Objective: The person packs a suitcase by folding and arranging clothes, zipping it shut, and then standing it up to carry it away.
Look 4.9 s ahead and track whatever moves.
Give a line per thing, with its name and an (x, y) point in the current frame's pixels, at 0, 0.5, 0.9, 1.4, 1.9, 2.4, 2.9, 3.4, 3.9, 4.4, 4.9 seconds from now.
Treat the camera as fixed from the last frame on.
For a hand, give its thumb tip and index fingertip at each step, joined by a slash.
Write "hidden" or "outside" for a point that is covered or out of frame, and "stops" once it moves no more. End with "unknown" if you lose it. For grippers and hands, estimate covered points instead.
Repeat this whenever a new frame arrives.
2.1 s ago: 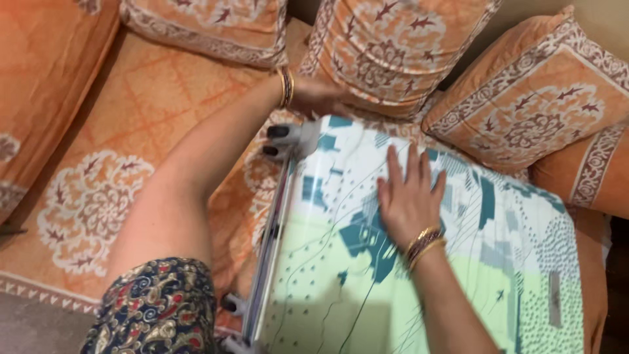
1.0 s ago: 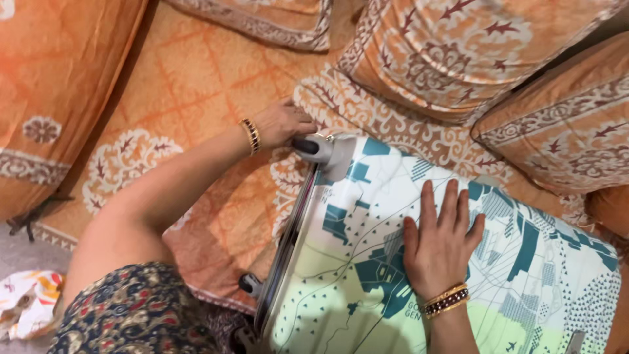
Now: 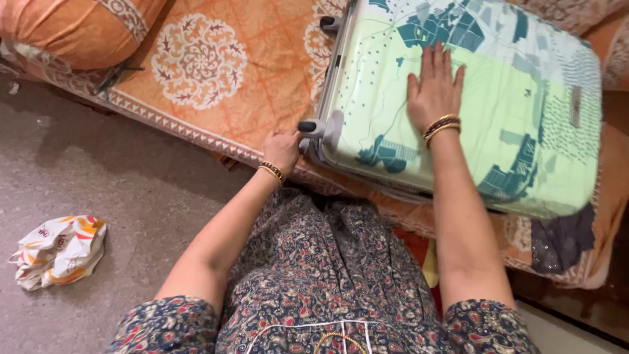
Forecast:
left hand: (294, 142)/(302, 137) (306, 146)/(308, 138) (304, 142)/(307, 134) (307, 151)/(307, 142) (308, 143)/(307, 139) (302, 147)/(306, 138) (306, 144)/(311, 138) (307, 145)/(312, 136) (309, 147)/(313, 140) (312, 143)/(316, 138) (311, 144)/(312, 144)
right hand: (411, 78)/(430, 50) (406, 89)/(426, 61) (383, 128)/(386, 106) (320, 173)/(332, 148) (328, 182)/(334, 157) (354, 179)/(357, 163) (356, 183)/(368, 162) (352, 180)/(357, 172) (314, 159)/(326, 143) (393, 173)/(386, 170) (470, 191)/(465, 178)

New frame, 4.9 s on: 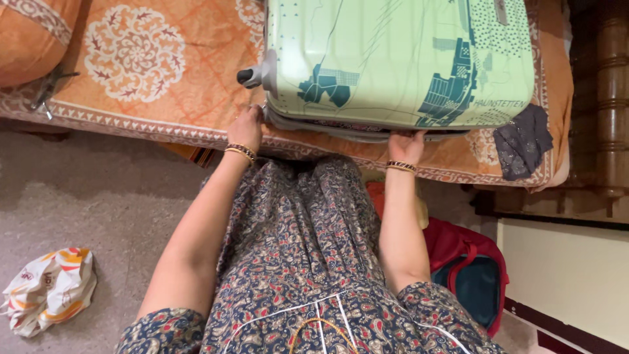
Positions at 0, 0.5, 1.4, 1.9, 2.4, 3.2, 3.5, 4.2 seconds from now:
mint green map-print suitcase: (398, 44) (405, 53) (383, 80) (406, 44) (394, 37) (404, 47) (409, 52) (402, 71)
left hand: (258, 114)/(260, 115) (382, 65)/(371, 52) (401, 76)/(392, 54) (375, 72)/(395, 37) (367, 78)/(388, 41) (375, 74)/(395, 38) (380, 76)/(400, 42) (380, 79)/(399, 47)
right hand: (428, 125)/(421, 114) (482, 139)/(472, 123) (468, 148)/(455, 136) (257, 123)/(254, 123) (238, 113)/(237, 115) (240, 125)/(240, 132) (288, 132)/(290, 140) (301, 125)/(299, 134)

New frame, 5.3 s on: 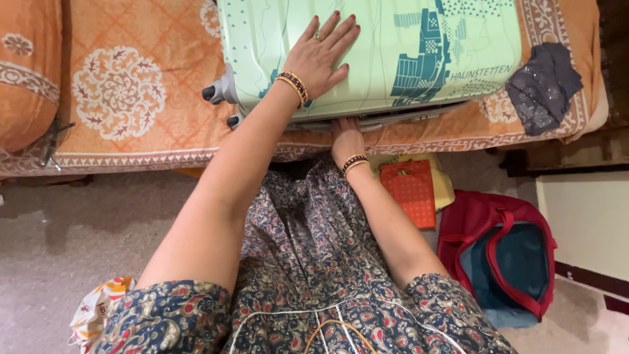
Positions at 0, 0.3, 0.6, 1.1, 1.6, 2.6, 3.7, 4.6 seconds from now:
mint green map-print suitcase: (371, 44) (373, 39) (368, 42) (370, 36) (365, 38) (368, 39) (346, 38) (357, 52)
left hand: (345, 67)/(356, 25) (344, 64)/(354, 23) (343, 64)/(353, 22) (345, 64)/(356, 23) (344, 64)/(352, 21) (324, 80)/(332, 40) (396, 40)/(395, 2) (381, 43)/outside
right hand: (335, 129)/(332, 119) (349, 139)/(354, 114) (353, 130)/(350, 108) (288, 135)/(295, 135) (290, 130)/(293, 130) (340, 139)/(350, 130) (477, 8)/(471, 16) (349, 142)/(351, 138)

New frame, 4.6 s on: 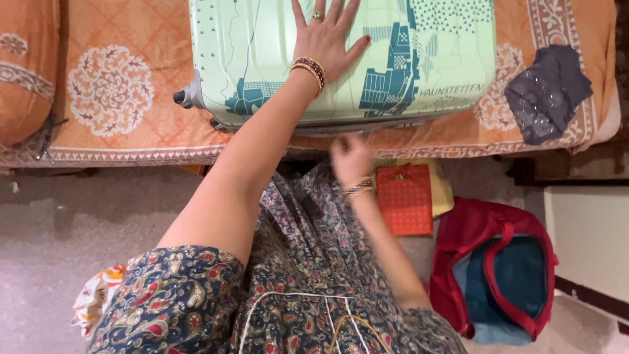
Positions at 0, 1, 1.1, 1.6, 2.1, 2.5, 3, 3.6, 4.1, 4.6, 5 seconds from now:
mint green map-print suitcase: (344, 47) (343, 58) (342, 56) (344, 58) (343, 58) (343, 54) (346, 64) (355, 56) (354, 54) (351, 54) (333, 62)
left hand: (366, 37)/outside (365, 42)/(354, 1) (366, 42)/outside (365, 45)/outside (365, 47)/(354, 3) (366, 42)/outside (365, 43)/(353, 10) (334, 78)/(335, 31) (332, 77)/(332, 31) (334, 80)/(330, 33) (365, 63)/(368, 17)
right hand: (337, 141)/(340, 137) (290, 144)/(295, 150) (295, 145)/(300, 151) (298, 145)/(304, 148) (280, 150)/(280, 152) (307, 148)/(310, 149) (305, 146)/(311, 134) (295, 139)/(299, 139) (344, 145)/(357, 132) (360, 135)/(369, 133) (470, 26)/(489, 21)

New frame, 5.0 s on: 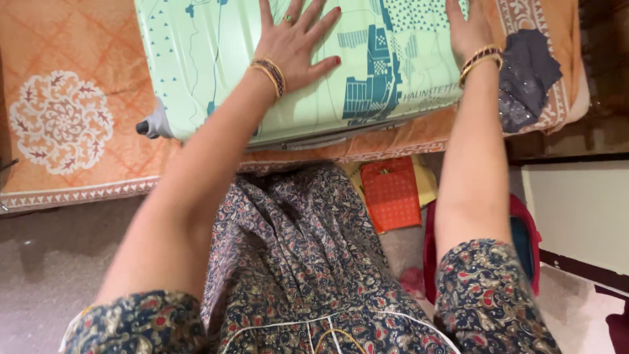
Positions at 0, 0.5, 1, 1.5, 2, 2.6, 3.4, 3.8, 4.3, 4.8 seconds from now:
mint green map-print suitcase: (305, 54) (298, 56) (323, 59) (320, 59) (320, 59) (312, 59) stops
right hand: outside (447, 22)/(473, 11) (280, 147)/(291, 145) (283, 146)/(290, 145) (311, 145)/(323, 147) (338, 142)/(345, 144) (334, 149)/(339, 155) (335, 148)/(338, 153) (331, 150)/(335, 155) (334, 148)/(342, 137)

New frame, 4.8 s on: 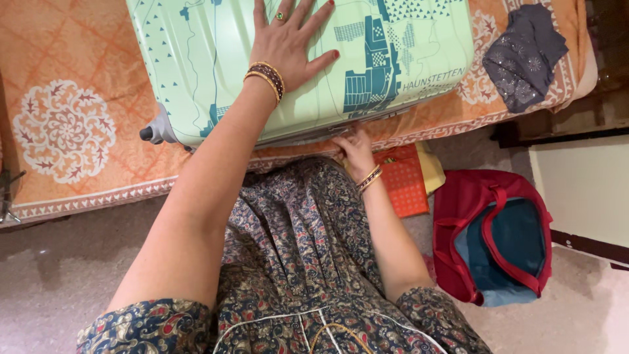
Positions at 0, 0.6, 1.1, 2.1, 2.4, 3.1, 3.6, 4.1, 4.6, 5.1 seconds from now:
mint green map-print suitcase: (303, 54) (303, 56) (299, 57) (288, 65) (280, 67) (285, 44) (294, 4) outside outside outside
left hand: (337, 52)/(329, 0) (339, 55)/(332, 4) (337, 59)/(330, 8) (368, 121)/(405, 71) (372, 122)/(407, 72) (376, 120)/(413, 72) (385, 105)/(406, 73) (474, 55)/(483, 25) (450, 63)/(465, 31) (444, 70)/(462, 36)
right hand: (335, 140)/(343, 128) (328, 146)/(333, 150) (345, 135)/(344, 134) (327, 152)/(333, 154) (367, 141)/(371, 142) (445, 122)/(445, 117) (446, 117)/(446, 115) (449, 124)/(452, 112) (448, 89)/(452, 78) (439, 5)/outside

